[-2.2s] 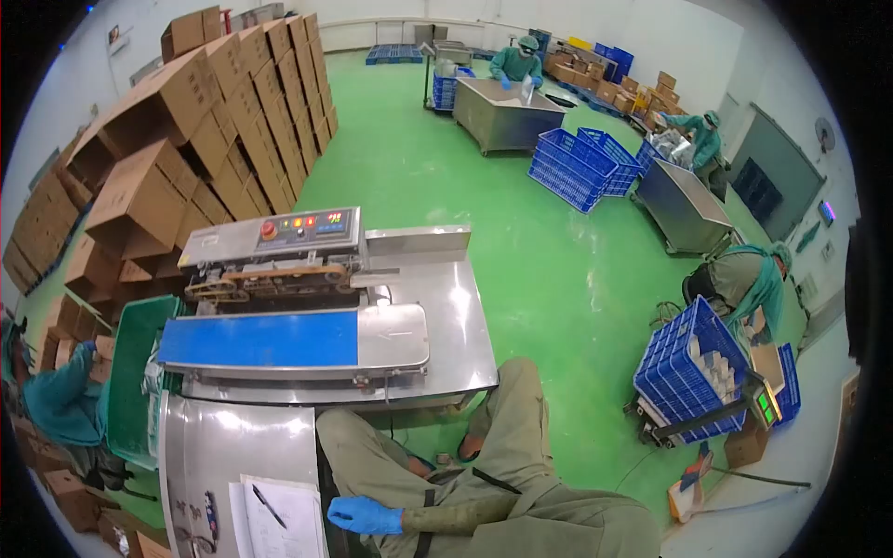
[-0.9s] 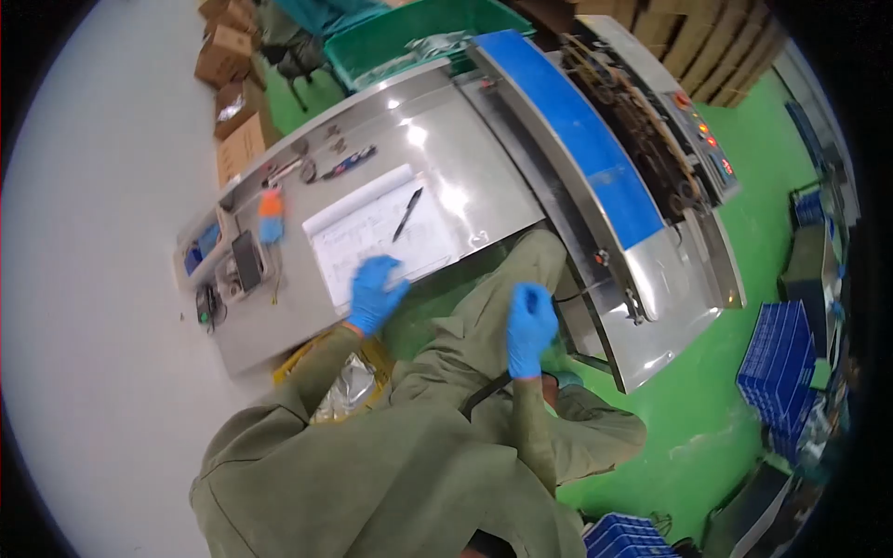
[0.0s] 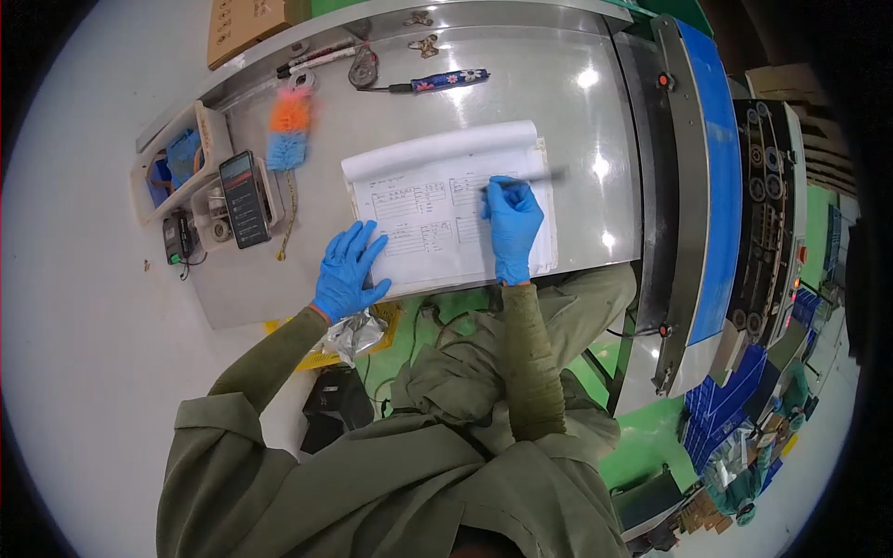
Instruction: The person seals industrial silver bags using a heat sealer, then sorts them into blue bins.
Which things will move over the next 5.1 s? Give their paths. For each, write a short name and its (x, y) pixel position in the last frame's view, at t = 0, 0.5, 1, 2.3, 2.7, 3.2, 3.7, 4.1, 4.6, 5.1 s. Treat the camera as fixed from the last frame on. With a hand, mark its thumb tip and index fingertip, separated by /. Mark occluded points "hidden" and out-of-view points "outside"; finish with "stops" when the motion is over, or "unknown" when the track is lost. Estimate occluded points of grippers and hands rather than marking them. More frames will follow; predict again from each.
black pen: (527, 180) (504, 208) (505, 209) (543, 212) stops
blue crate of silver bags: (718, 460) (718, 460) (718, 460) (718, 460) (718, 460) (718, 460) (718, 460) (718, 460) (718, 460) (610, 422)
right hand: (492, 186)/(491, 186) (478, 192)/(482, 186) (480, 192)/(484, 187) (586, 384)/(591, 372) (613, 438)/(605, 433) (613, 474)/(638, 468) (635, 519)/(654, 500) (593, 455)/(611, 452) (588, 480)/(590, 477) (568, 448)/(564, 446)

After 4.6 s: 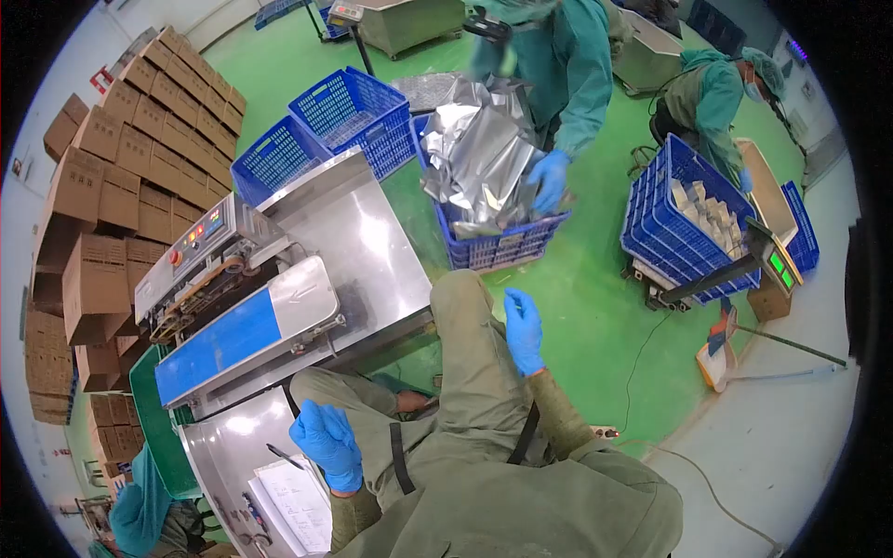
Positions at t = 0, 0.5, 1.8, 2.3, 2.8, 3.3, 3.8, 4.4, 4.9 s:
blue crate of silver bags: (491, 209) (495, 233) stops
silver foil bag: hidden hidden (588, 249) (436, 244) (113, 345) (122, 361) (133, 383) (217, 332) (241, 312)
left hand: (303, 402)/(325, 433) (343, 382)/(355, 414) (353, 406)/(354, 405) (338, 379)/(351, 397) (319, 294)/(274, 257) (276, 320)/(253, 295) (228, 325)/(220, 313) (255, 284)/(257, 294) (213, 305)/(220, 310)
right hand: (507, 302)/(509, 293) (542, 275)/(550, 274) (587, 266)/(599, 259) (466, 188)/(480, 196) (222, 284)/(239, 279) (269, 269)/(268, 253) (307, 259)/(296, 246) (295, 241)/(299, 252) (275, 245)/(284, 247)

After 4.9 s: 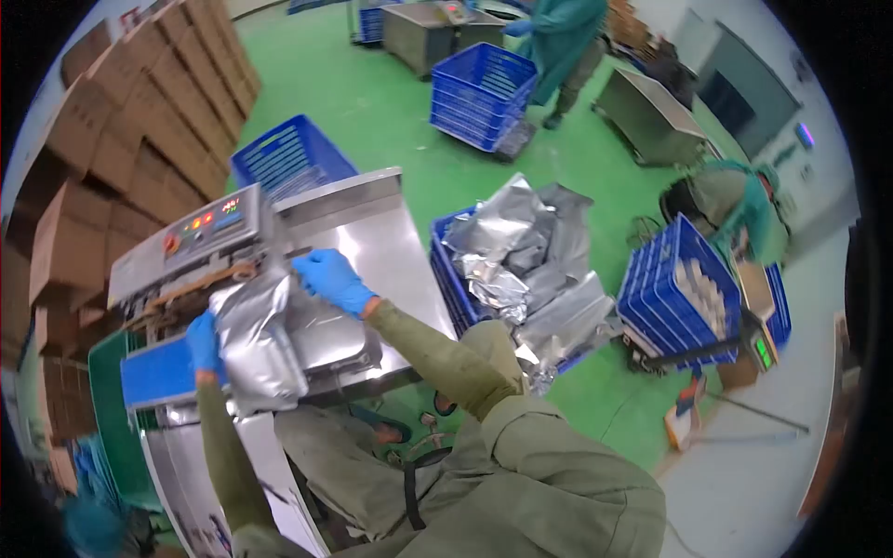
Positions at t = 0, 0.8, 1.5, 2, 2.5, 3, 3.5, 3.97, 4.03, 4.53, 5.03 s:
silver foil bag: (260, 339) (75, 494) (75, 494) (75, 494) (75, 494) hidden hidden hidden hidden hidden hidden
silver foil bag: hidden (511, 170) (255, 336) (267, 391) (294, 356) (276, 340) (173, 383) stops
silver foil bag: hidden hidden hidden hidden (554, 221) (554, 221) (562, 218) (589, 196) (559, 194) (273, 299) (295, 335)
left hand: (209, 311)/(215, 319) (366, 336)/(326, 298) (299, 345)/(270, 310) (238, 343)/(235, 330) (268, 294)/(270, 296) (226, 301)/(229, 306) (177, 422)/(175, 415) (325, 385)/(299, 364) (380, 360)/(340, 323) (303, 346)/(274, 311) (240, 328)/(234, 314)
right hand: (308, 263)/(316, 267) (446, 176)/(460, 174) (320, 280)/(317, 266) (367, 291)/(367, 281) (344, 262)/(347, 277) (297, 281)/(293, 274) (575, 239)/(577, 239) (575, 188)/(590, 192) (554, 181)/(577, 184) (287, 288)/(283, 253) (364, 280)/(356, 269)

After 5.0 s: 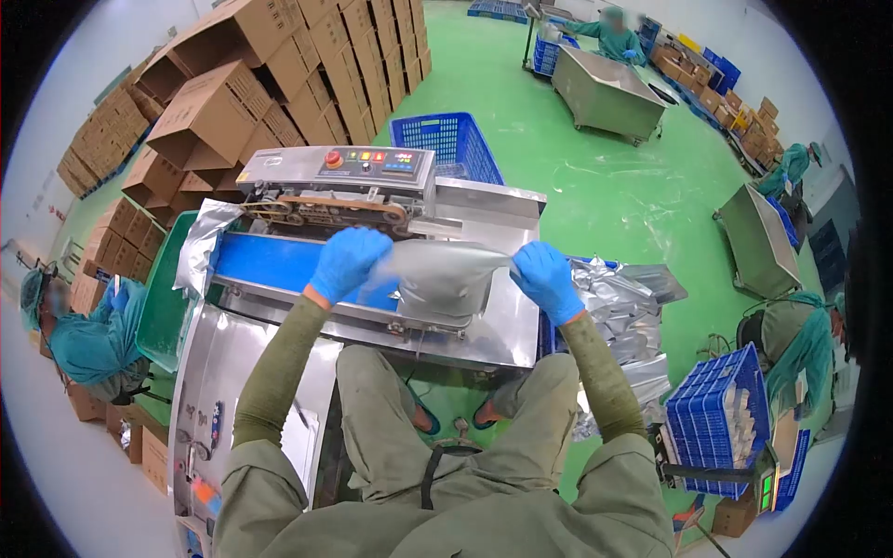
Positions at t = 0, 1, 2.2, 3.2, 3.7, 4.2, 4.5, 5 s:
silver foil bag: (444, 278) (391, 283) (199, 257) (199, 257) (199, 257) hidden hidden hidden
silver foil bag: hidden hidden (532, 271) (469, 262) (423, 275) (479, 237) stops
silver foil bag: (653, 282) (653, 282) (653, 282) (653, 282) (653, 282) (653, 282) (650, 281) (686, 196)
left hand: (386, 252)/(388, 239) (359, 240)/(356, 241) (471, 296)/(458, 261) (409, 239)/(410, 246) (381, 235)/(379, 247) (284, 281)/(282, 279) (285, 303)/(279, 294) (516, 289)/(498, 245)
right hand: (512, 265)/(513, 253) (436, 241)/(440, 245) (507, 283)/(509, 261) (515, 253)/(512, 263) (464, 237)/(461, 246) (634, 264)/(643, 267) (650, 274)/(655, 277) (667, 188)/(674, 190)

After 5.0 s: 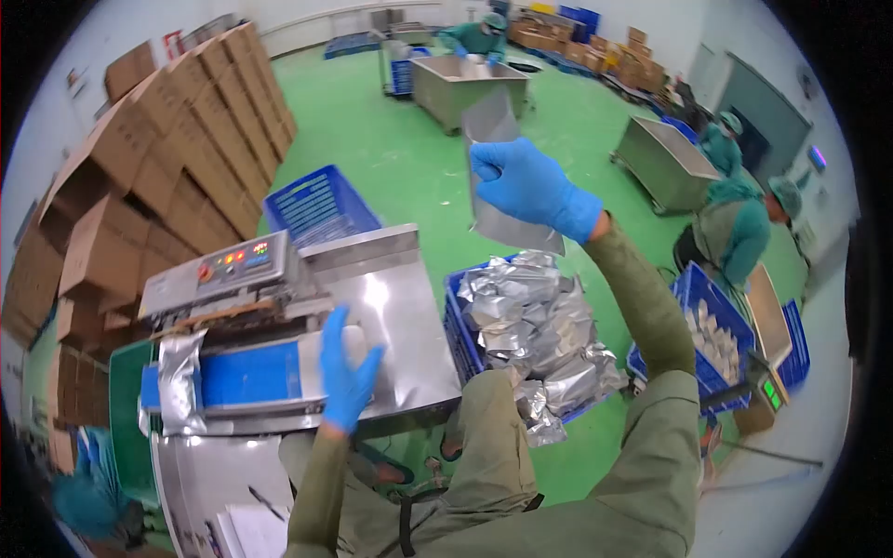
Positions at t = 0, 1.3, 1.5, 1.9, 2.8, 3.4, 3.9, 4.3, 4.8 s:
silver foil bag: (505, 181) (244, 378) (287, 388) (282, 376) (108, 405) stops
silver foil bag: hidden hidden hidden hidden (486, 260) (262, 346) (260, 350) (269, 352) (302, 367)
left hand: (376, 349)/(341, 315) (262, 348)/(262, 341) (285, 333)/(289, 340) (260, 335)/(263, 342) (290, 396)/(276, 383) (301, 381)/(284, 353) (249, 359)/(244, 344) (252, 346)/(256, 342) (273, 334)/(278, 348)
right hand: (484, 182)/(493, 180) (357, 319)/(354, 317) (355, 305)/(356, 318) (326, 321)/(327, 322) (486, 255)/(487, 248) (300, 309)/(300, 266) (337, 329)/(337, 327) (339, 319)/(339, 320) (339, 309)/(339, 322)

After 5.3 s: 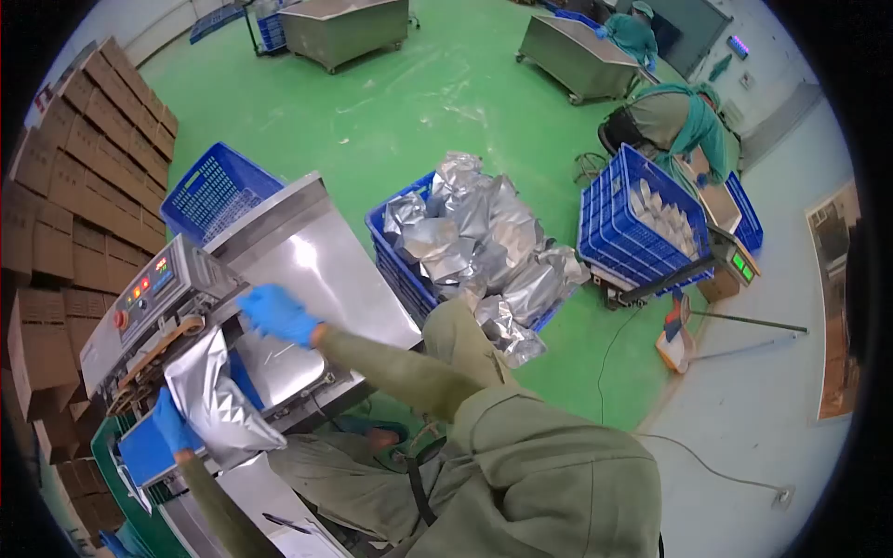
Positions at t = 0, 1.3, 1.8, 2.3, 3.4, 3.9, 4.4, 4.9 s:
silver foil bag: (219, 398) (109, 503) (109, 503) (109, 503) (109, 503) hidden hidden hidden
silver foil bag: hidden (255, 321) (291, 327) (313, 328) (299, 337) (218, 396) (167, 427) (167, 427)
silver foil bag: hidden hidden hidden hidden hidden hidden (439, 243) (213, 346)
left hand: (163, 392)/(173, 393) (256, 386)/(232, 361) (204, 402)/(185, 387) (184, 363)/(201, 362) (203, 348)/(210, 352) (168, 404)/(160, 399) (243, 444)/(232, 436) (270, 363)/(230, 333)
right hand: (250, 301)/(258, 307) (241, 360)/(233, 345) (284, 320)/(270, 309) (272, 290)/(279, 301) (257, 291)/(272, 307) (352, 275)/(358, 272) (459, 242)/(470, 247) (231, 377)/(211, 355)

